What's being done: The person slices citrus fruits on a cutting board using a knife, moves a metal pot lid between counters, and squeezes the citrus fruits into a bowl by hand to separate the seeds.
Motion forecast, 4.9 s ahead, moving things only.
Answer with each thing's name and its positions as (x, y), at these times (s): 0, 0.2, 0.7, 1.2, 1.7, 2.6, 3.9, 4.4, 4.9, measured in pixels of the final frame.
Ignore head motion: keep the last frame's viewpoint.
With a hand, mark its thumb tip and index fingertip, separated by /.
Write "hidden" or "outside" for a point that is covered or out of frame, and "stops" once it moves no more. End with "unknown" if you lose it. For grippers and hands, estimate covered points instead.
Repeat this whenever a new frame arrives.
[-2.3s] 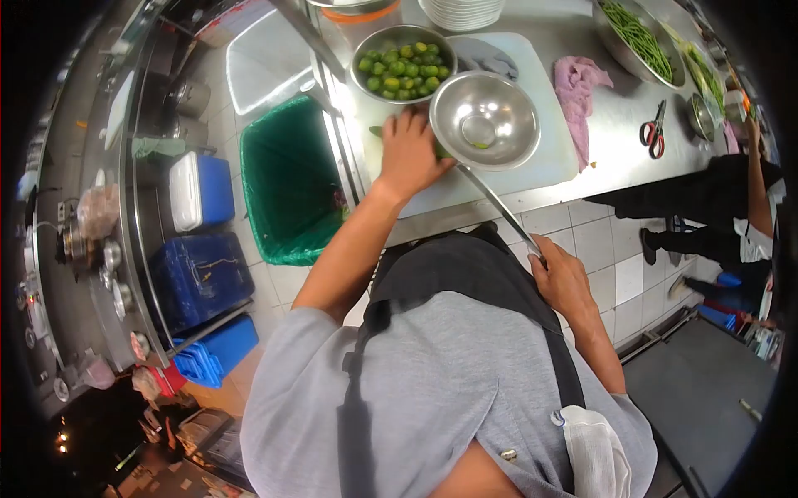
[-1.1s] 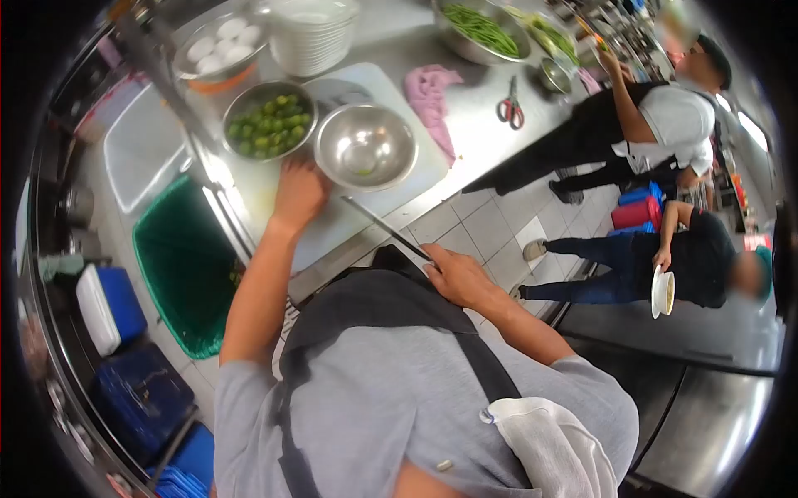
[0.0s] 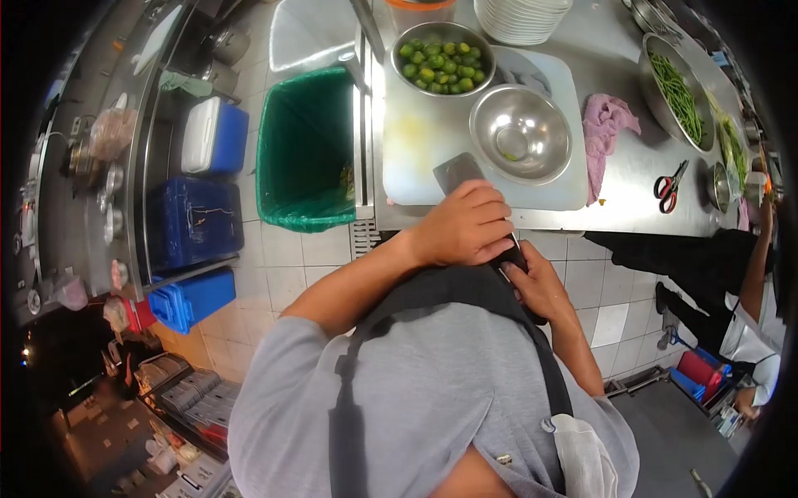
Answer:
steel cleaver with dark handle: (484, 214) (477, 216) (459, 213) (442, 192) (328, 187) (358, 159) hidden hidden hidden
left hand: (506, 239)/(508, 225) (508, 245)/(498, 237) (470, 259)/(464, 251) (456, 239)/(449, 231) (332, 160)/(325, 135) (299, 169)/(313, 169) (586, 329)/(574, 322) (628, 319)/(623, 314) (675, 336)/(671, 331)
right hand: (506, 267)/(507, 257) (492, 259)/(493, 257) (441, 254)/(445, 261) (425, 238)/(431, 241) (333, 211)/(340, 207) (339, 177)/(359, 158) (640, 428)/(649, 416) (584, 421)/(582, 418) (656, 395)/(655, 393)

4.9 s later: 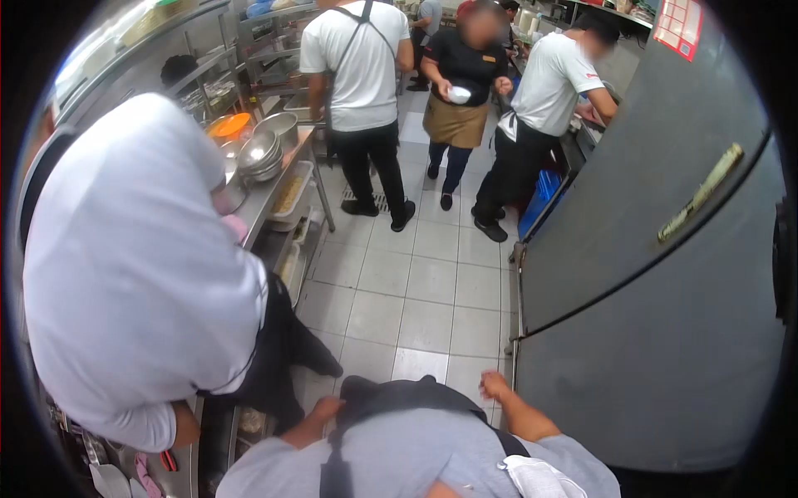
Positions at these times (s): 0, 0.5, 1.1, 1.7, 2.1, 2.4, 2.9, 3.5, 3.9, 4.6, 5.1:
left hand: (346, 401)/(342, 404) (338, 359)/(338, 365) (326, 244)/(326, 248) (333, 196)/(335, 201) (326, 179)/(330, 183) (318, 172)/(322, 176) (294, 149)/(297, 154) (211, 115)/(208, 121) (179, 122)/(177, 129) (144, 175)/(143, 181) (147, 198)/(138, 203)
right hand: (481, 377)/(477, 378) (411, 284)/(406, 281) (375, 206)/(373, 209) (341, 142)/(338, 143) (335, 124)/(333, 127) (339, 128)/(341, 131) (261, 124)/(260, 128) (234, 128)/(234, 131) (202, 147)/(202, 149) (173, 177)/(174, 181) (176, 224)/(183, 231)

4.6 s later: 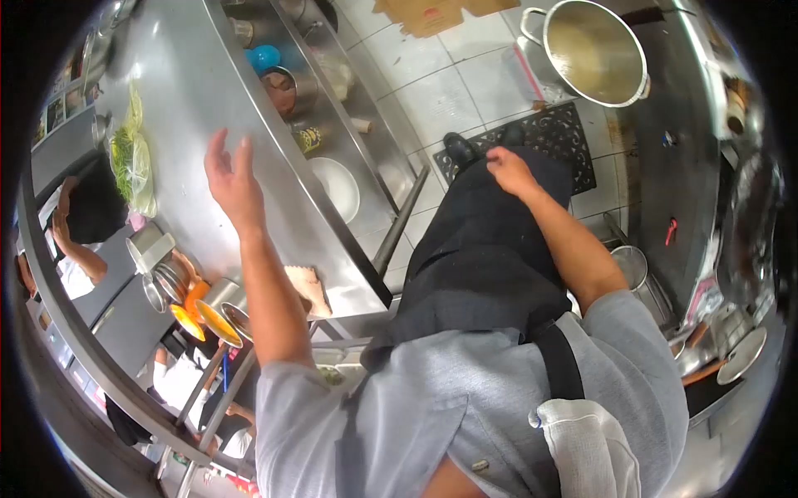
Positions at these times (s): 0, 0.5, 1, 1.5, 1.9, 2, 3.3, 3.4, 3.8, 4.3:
wooden rolling pin: (360, 124) (360, 124) (360, 124) (360, 124) (338, 129) (347, 149) hidden hidden hidden (373, 157)
pale filled plastic bag: (334, 72) (334, 72) (325, 66) (320, 41) (320, 41) (320, 41) hidden hidden hidden hidden
left hand: (243, 140)/(223, 131) (271, 90)/(226, 73) (267, 104)/(218, 90) (263, 101)/(221, 79) (260, 100)/(215, 78) (261, 101)/(214, 80) (267, 145)/(205, 122) (272, 136)/(212, 109) (269, 124)/(221, 94) (269, 97)/(232, 63)
right hand: (489, 163)/(488, 154) (341, 93)/(354, 94) (307, 97)/(323, 88) (336, 91)/(340, 74) (352, 136)/(341, 133) (362, 152)/(351, 151) (334, 146)/(329, 144) (340, 144)/(334, 143) (316, 40)/(316, 25) (267, 64)/(244, 49)

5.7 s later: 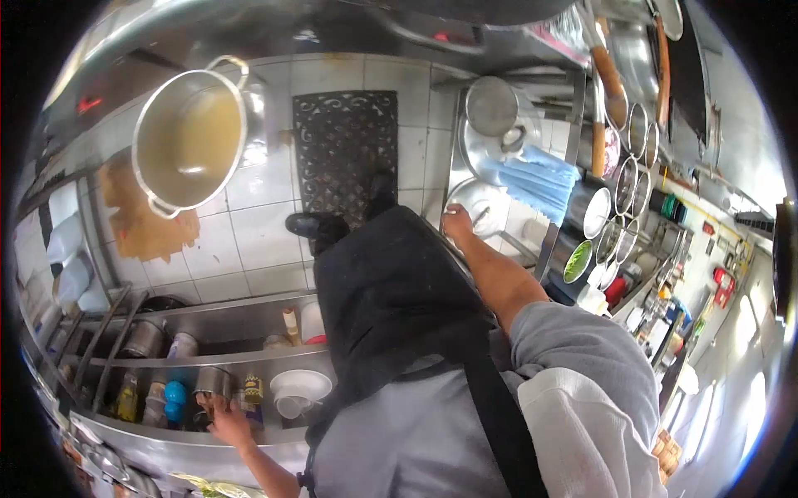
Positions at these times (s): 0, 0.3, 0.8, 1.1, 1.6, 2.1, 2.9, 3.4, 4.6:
large domed metal pot lid: (499, 139) (499, 139) (496, 142) (497, 148) (463, 154) (377, 187) (228, 296) (214, 318) hidden
left hand: (233, 400)/(220, 394) (313, 263)/(309, 258) (468, 133)/(461, 134) (475, 124)/(470, 123) (437, 129)/(433, 128) (327, 204)/(335, 207) (262, 344)/(266, 331) (251, 351)/(251, 343) (247, 297)/(259, 299)
right hand: (440, 212)/(445, 204) (462, 199)/(458, 207) (507, 179)/(501, 172) (522, 173)/(514, 168) (515, 161)/(502, 161) (436, 150)/(431, 154) (179, 262)/(192, 249) (175, 310)/(179, 299) (213, 354)/(213, 350)

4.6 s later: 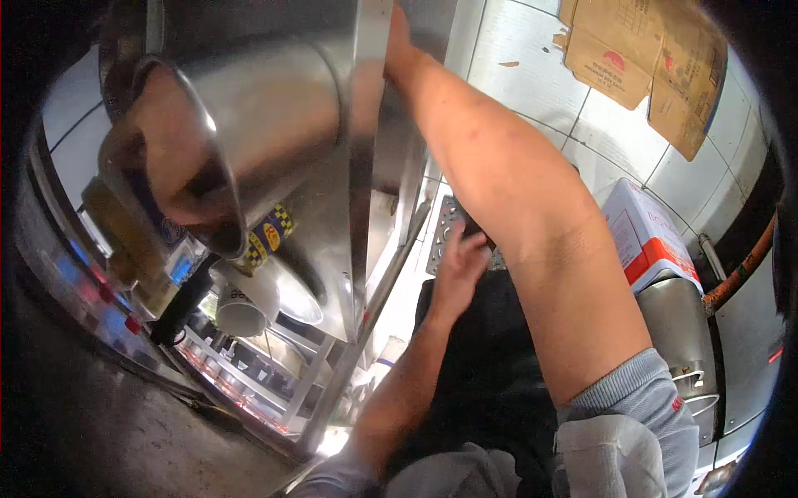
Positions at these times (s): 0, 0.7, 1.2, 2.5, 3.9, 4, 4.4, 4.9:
left hand: (487, 250)/(457, 220) (423, 427)/(420, 399) (394, 432)/(390, 409) (293, 380)/(300, 376) (137, 251)/(140, 250) (121, 230)/(124, 228) (84, 172)/(85, 166) (90, 172)/(92, 169)
right hand: (332, 19)/(340, 12) (489, 364)/(499, 334) (506, 445)/(531, 413) (216, 398)/(214, 384) (161, 280)/(169, 279) (159, 281)/(166, 280) (137, 227)/(141, 228) (75, 122)/(78, 118)

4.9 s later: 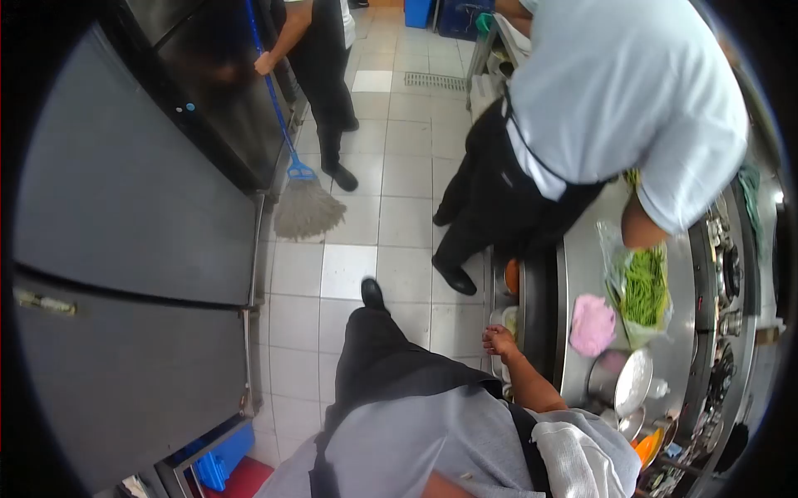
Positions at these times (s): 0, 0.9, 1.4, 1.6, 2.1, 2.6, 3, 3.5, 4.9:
empty shiny steel mixing bowl: hidden (539, 31) (539, 31) (539, 31) (539, 31) (528, 25) (528, 24) (528, 16) (528, 6)
left hand: (345, 420)/(345, 417) (405, 98)/(403, 99) (415, 78)/(413, 82) (427, 53)/(425, 57) (499, 3)/(501, 5) (532, 17)/(532, 18) (521, 16)/(526, 18) (518, 13)/(520, 12) (511, 2)/(520, 4)
right hand: (482, 330)/(484, 329) (456, 212)/(455, 216) (471, 126)/(467, 131) (460, 107)/(456, 111) (538, 32)/(543, 39) (531, 27)/(533, 32) (522, 20)/(523, 27) (525, 17)/(531, 20) (544, 24)/(550, 28)

